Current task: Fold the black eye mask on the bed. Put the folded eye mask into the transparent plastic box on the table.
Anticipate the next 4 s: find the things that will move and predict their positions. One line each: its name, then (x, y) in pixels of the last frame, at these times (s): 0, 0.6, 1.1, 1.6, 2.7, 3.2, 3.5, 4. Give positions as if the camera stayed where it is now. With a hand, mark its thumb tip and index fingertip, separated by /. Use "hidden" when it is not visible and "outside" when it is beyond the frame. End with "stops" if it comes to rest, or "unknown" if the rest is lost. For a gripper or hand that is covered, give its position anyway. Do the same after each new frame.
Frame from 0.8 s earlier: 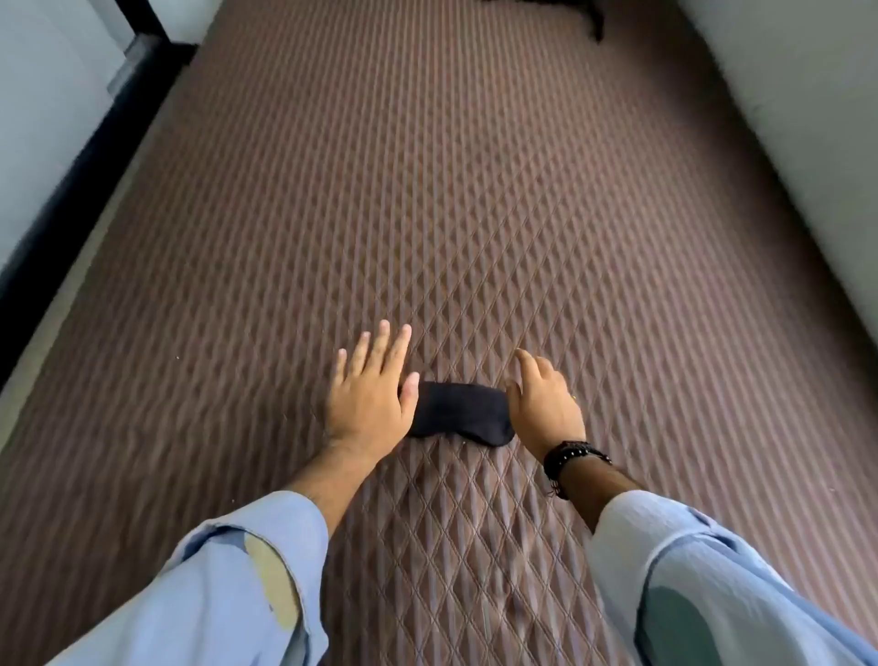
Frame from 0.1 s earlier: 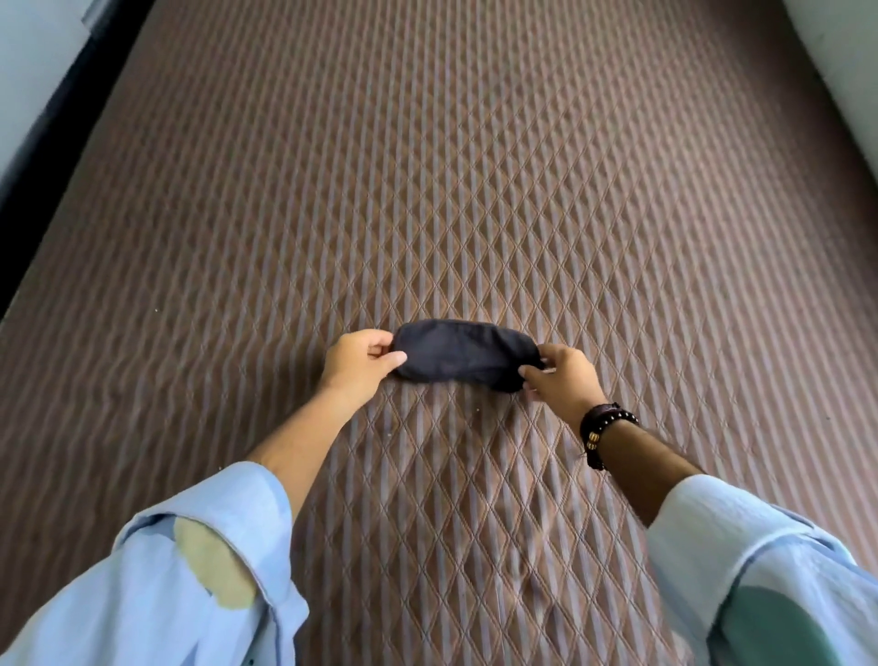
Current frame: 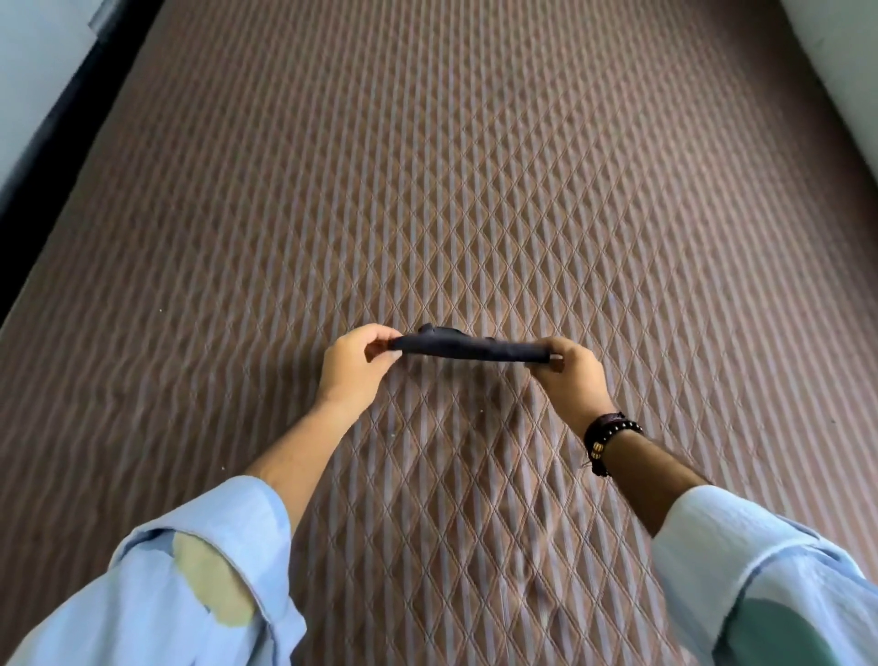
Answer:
black eye mask: (471, 347) (461, 403) (504, 402) (578, 413) hidden hidden hidden hidden
left hand: (387, 354)/(394, 341) (403, 388)/(396, 391) (479, 393)/(485, 386) (556, 420)/(547, 430) unknown
right hand: (539, 368)/(529, 354) (518, 393)/(528, 393) (549, 387)/(528, 401) (580, 425)/(575, 417) unknown

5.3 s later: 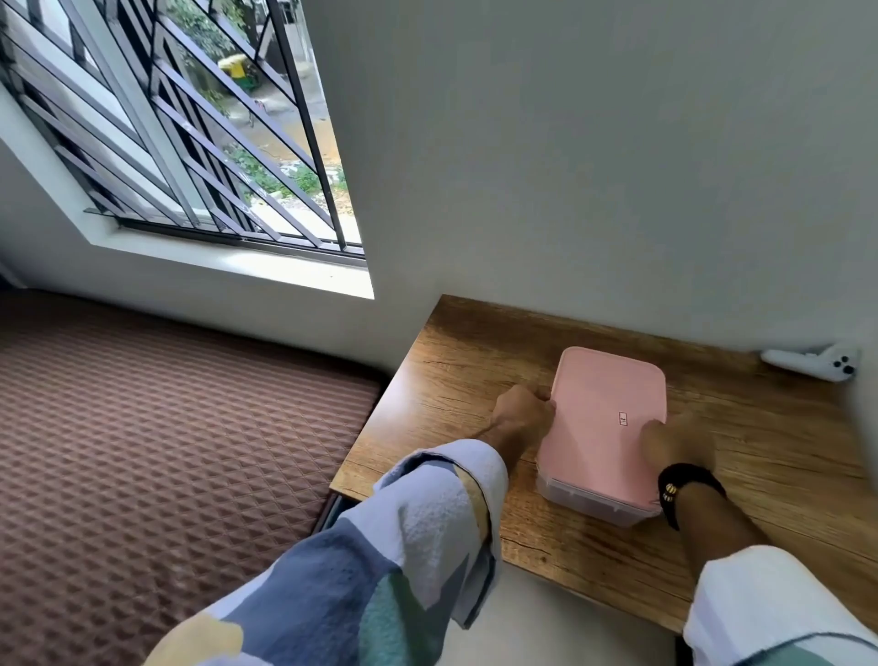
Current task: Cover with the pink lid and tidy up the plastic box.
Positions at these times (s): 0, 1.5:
left hand: (552, 400)/(554, 402) (557, 371)/(551, 382)
right hand: (660, 429)/(657, 437) (663, 386)/(654, 399)

